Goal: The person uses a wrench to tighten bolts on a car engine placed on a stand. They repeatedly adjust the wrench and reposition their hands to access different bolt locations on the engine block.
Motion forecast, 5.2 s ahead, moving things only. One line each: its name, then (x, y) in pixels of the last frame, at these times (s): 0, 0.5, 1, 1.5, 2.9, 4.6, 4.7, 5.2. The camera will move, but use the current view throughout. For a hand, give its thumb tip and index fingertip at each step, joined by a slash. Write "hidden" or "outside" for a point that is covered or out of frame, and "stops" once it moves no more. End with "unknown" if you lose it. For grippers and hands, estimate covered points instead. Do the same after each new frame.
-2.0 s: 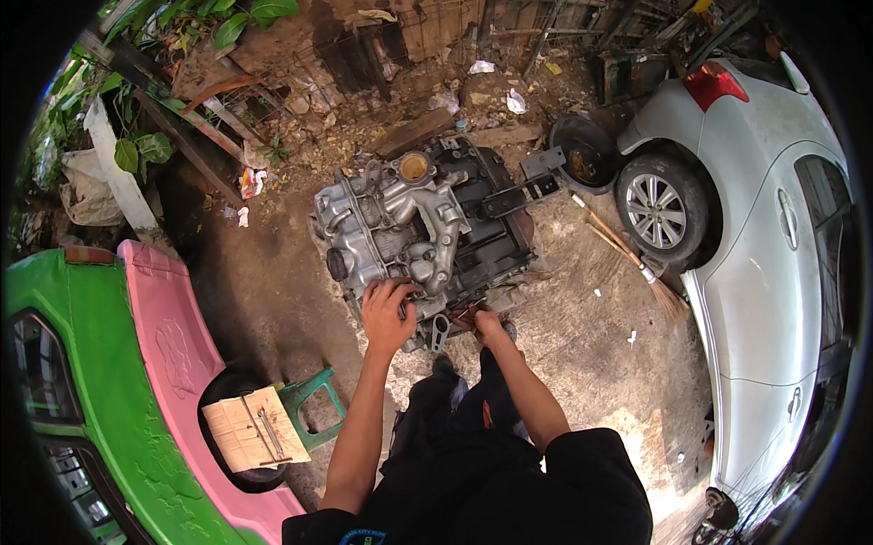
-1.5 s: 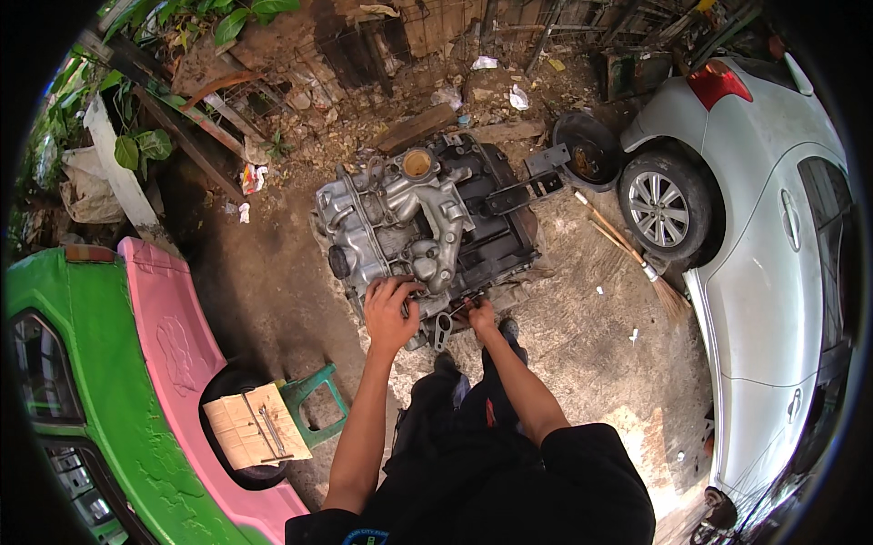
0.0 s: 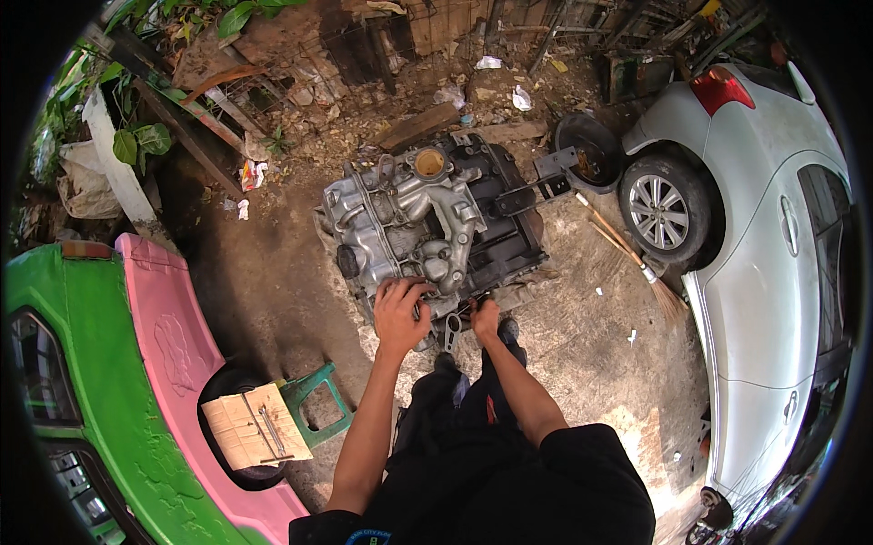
right hand: (469, 298)/(476, 306) (469, 295)/(474, 308) (481, 293)/(474, 294) (489, 292)/(481, 293) (478, 297)/(483, 293) stops

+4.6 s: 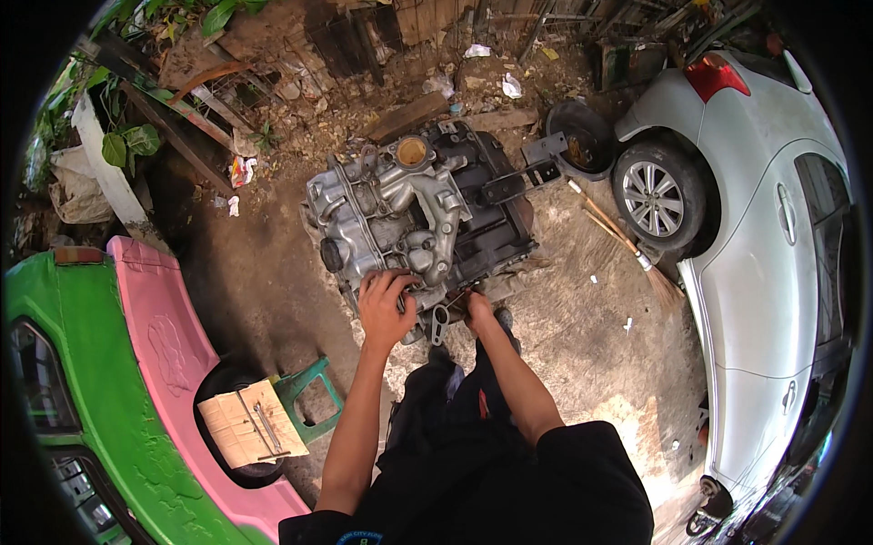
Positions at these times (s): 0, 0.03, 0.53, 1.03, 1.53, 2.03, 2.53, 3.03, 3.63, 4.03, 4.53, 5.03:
small metal wrench: (462, 296) (462, 294) (461, 290) (477, 286) (468, 291) (465, 289) (463, 288) (480, 286) (473, 295) (463, 293) (465, 292) (473, 289)

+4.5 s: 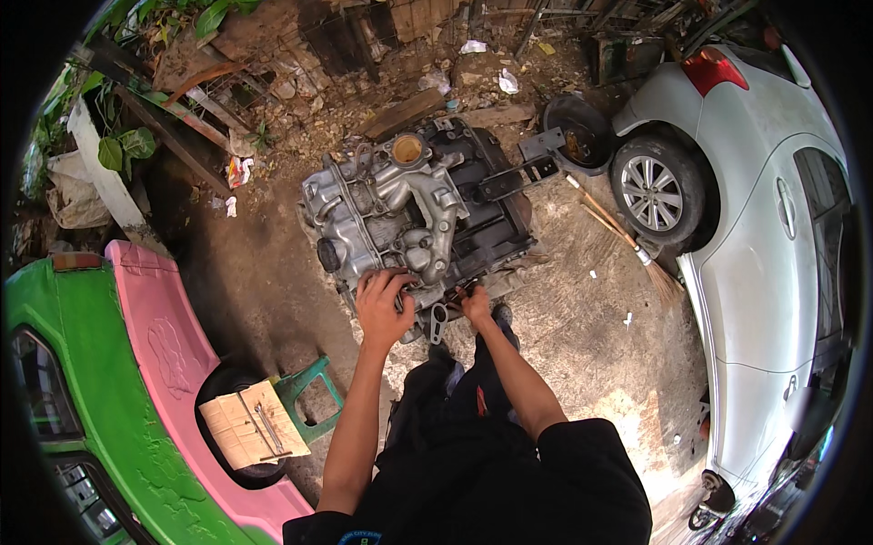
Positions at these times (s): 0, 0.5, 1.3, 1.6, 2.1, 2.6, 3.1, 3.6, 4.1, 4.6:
right hand: (455, 287)/(466, 297) (470, 283)/(461, 283) (464, 287)/(459, 287) (463, 284)/(460, 284) (462, 284)/(461, 280) (456, 282)/(454, 287) (471, 279)/(472, 277) (462, 288)/(456, 286) (454, 283)/(453, 287) (455, 286)/(456, 293)

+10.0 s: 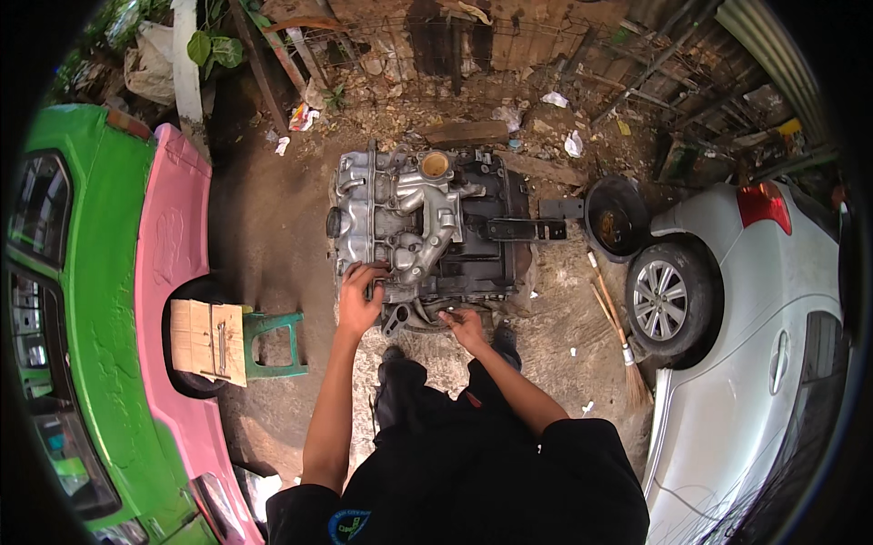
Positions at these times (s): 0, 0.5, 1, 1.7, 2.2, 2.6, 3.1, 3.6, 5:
small metal wrench: (452, 316) (469, 310) (455, 327) (420, 313) (421, 317) (421, 315) (420, 314) (428, 313) (435, 324)
left hand: (377, 286)/(385, 277) (429, 326)/(428, 325) (434, 324)/(437, 323) (418, 311)/(421, 308) (417, 312)/(415, 306) (418, 309)/(415, 304) (414, 305)/(417, 302) (425, 306)/(429, 301) (423, 323)/(430, 318)
right hand: (438, 314)/(441, 316) (458, 315)/(454, 311) (465, 328)/(458, 325) (469, 270)/(464, 268) stops

